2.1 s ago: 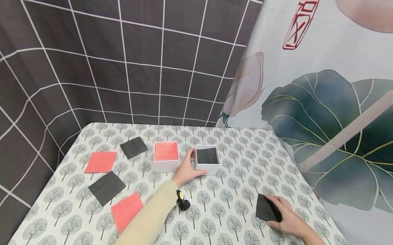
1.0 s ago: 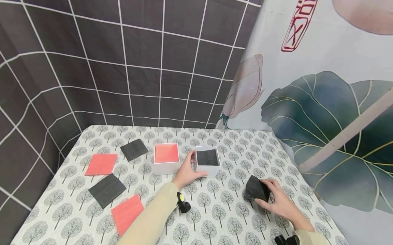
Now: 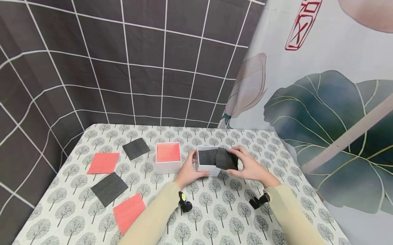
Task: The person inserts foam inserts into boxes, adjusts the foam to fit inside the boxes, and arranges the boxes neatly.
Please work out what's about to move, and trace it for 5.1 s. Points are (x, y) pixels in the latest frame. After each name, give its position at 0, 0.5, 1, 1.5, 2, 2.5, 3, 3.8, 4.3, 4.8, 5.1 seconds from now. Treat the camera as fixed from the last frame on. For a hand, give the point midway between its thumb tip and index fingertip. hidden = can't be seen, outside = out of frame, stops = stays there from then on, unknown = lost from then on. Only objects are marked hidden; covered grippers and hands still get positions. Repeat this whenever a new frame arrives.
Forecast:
black foam square: (227, 160) (215, 154) (210, 154) (208, 155) stops
right hand: (230, 161) (218, 155) (213, 154) (210, 156) (210, 155) (218, 155) (216, 157) (214, 158) (218, 155) (215, 159) (215, 158)

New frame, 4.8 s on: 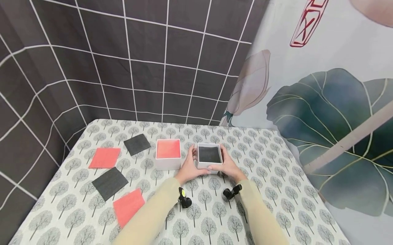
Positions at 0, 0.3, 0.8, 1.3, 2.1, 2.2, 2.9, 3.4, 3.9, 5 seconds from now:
black foam square: (110, 183) (110, 183) (110, 183) (110, 183) (112, 183) (113, 182) (112, 183) (113, 178) (126, 171) (184, 168)
left hand: (204, 158) (204, 157) (206, 165) (167, 167) (117, 179) (116, 180) (116, 185) (116, 178) (130, 171) (190, 170)

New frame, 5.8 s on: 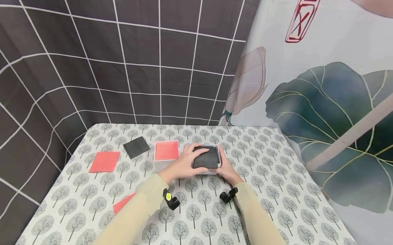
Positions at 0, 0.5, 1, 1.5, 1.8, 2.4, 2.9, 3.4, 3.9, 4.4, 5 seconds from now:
left hand: (211, 159) (214, 156) (214, 156) (214, 156) (213, 154) (214, 157) (214, 157) (214, 164) (200, 175) (161, 178) (139, 149)

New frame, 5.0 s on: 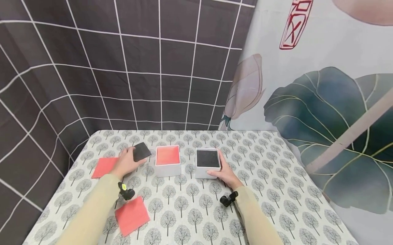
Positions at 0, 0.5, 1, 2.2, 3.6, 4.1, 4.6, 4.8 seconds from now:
black foam square: (140, 152) (141, 152) (142, 151) (139, 158) (174, 175) (201, 167) (209, 158) (210, 157)
left hand: (141, 154) (142, 152) (144, 151) (141, 157) (179, 177) (205, 168) (213, 160) (215, 159)

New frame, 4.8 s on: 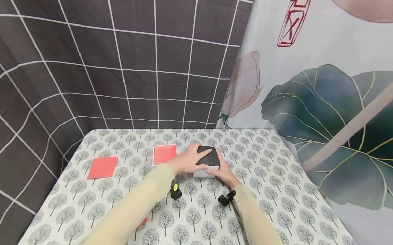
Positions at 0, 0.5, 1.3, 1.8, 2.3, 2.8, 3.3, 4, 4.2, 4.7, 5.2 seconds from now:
red foam square: (144, 222) (144, 222) (144, 222) (144, 222) (144, 222) (144, 222) (144, 222) (144, 222) (144, 222) (125, 218) (125, 213)
left hand: (213, 158) (213, 158) (208, 153) (202, 156) (203, 160) (201, 155) (172, 171) (134, 196) (132, 202) (133, 213) (134, 214)
right hand: (213, 158) (212, 158) (213, 158) (213, 158) (213, 158) (213, 159) (214, 159) (217, 141) (202, 140) (175, 149) (172, 154)

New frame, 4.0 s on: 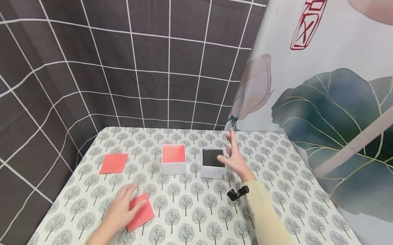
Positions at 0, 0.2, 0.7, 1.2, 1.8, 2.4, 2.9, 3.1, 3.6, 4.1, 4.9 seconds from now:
red foam square: (141, 212) (141, 212) (140, 210) (138, 209) (138, 205) (144, 182) (159, 162) (165, 156) (172, 153) (174, 153) (176, 153)
left hand: (143, 193) (141, 198) (142, 209) (142, 210) (143, 206) (150, 181) (165, 164) (171, 158) (178, 154) stops
right hand: (226, 142) (211, 141) (183, 149) (181, 154) stops

